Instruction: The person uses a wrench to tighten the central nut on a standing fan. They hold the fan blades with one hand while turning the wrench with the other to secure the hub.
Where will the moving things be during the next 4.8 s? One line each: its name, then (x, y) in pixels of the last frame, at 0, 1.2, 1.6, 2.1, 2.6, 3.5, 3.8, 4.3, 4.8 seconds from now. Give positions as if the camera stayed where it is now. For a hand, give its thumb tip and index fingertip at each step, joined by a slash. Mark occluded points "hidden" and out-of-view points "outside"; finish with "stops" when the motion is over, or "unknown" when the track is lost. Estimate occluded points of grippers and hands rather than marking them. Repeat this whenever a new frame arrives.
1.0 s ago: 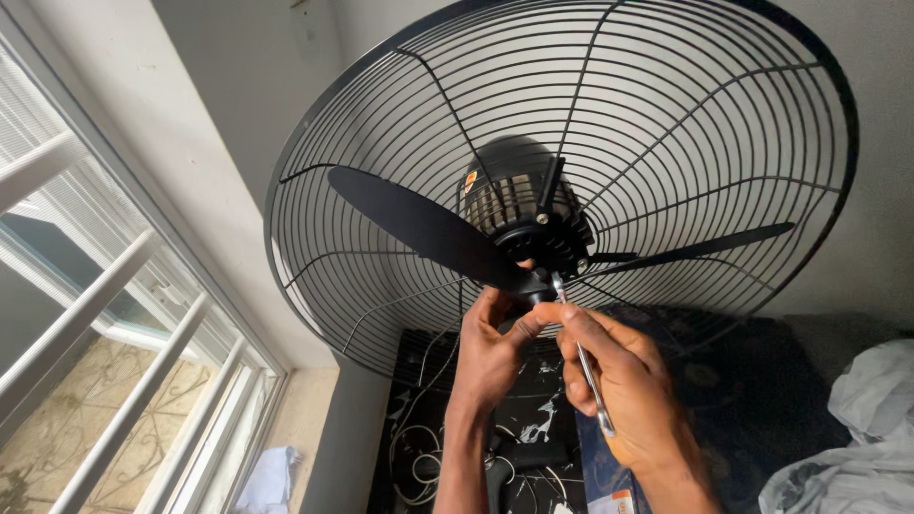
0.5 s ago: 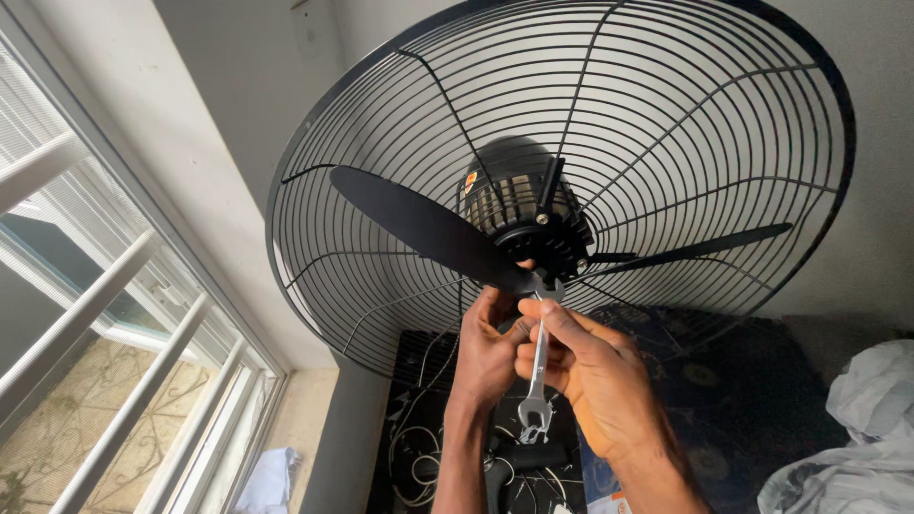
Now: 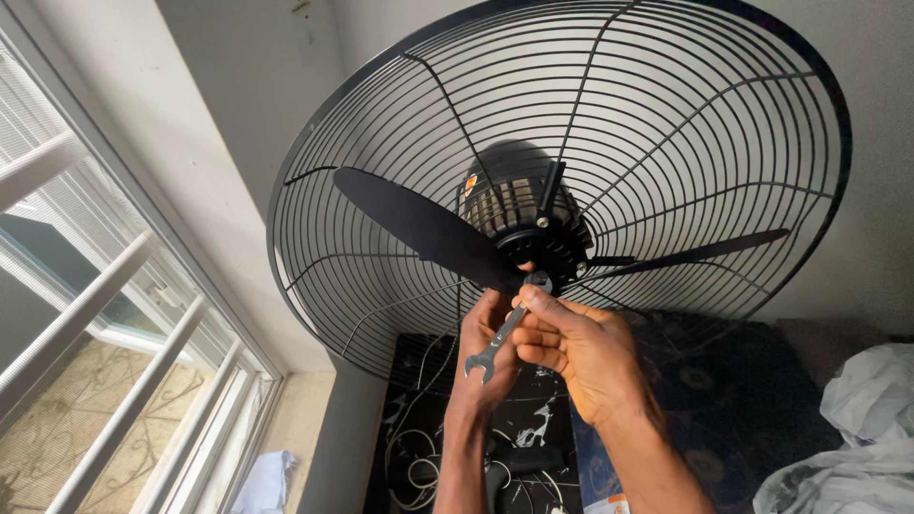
silver open-ended wrench: (507, 327) (580, 358) (551, 352) (614, 316) (572, 343) (545, 349) (528, 338) (550, 336) (621, 305)
left hand: (531, 307)/(531, 290) (547, 318)/(529, 268) (536, 324)/(530, 271) (552, 319)/(532, 270) (545, 316)/(523, 264) (544, 314)/(527, 265) (545, 324)/(529, 270) (546, 313)/(535, 278) (550, 316)/(533, 270)
right hand: (539, 294)/(523, 302) (577, 312)/(544, 333) (556, 307)/(517, 325) (601, 283)/(587, 309) (584, 315)/(554, 317) (545, 332)/(531, 324) (530, 319)/(518, 318) (550, 311)/(538, 311) (605, 287)/(604, 296)

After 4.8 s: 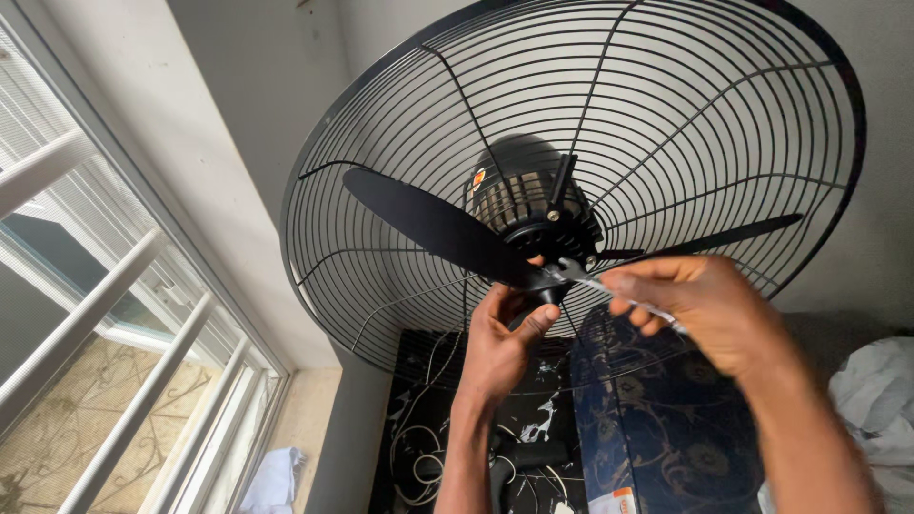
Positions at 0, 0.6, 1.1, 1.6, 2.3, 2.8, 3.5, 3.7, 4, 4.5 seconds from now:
silver open-ended wrench: (628, 298) (580, 343) (520, 324) (516, 315) (627, 295) (589, 349) (605, 308) (625, 291) (615, 322) (547, 334)
left hand: (559, 310)/(540, 265) (552, 313)/(540, 265) (540, 315)/(531, 300) (533, 308)/(525, 310) (561, 317)/(545, 271) (553, 313)/(540, 267) (557, 313)/(544, 268) (559, 315)/(544, 269) (554, 315)/(540, 271) (543, 324)/(542, 266)
right hand: (613, 281)/(611, 290) (590, 320)/(556, 319) (541, 304)/(517, 305) (539, 298)/(514, 298) (624, 280)/(609, 289) (588, 317)/(552, 329) (596, 285)/(575, 305) (624, 267)/(608, 295) (620, 304)/(574, 320) (556, 305)/(517, 327)

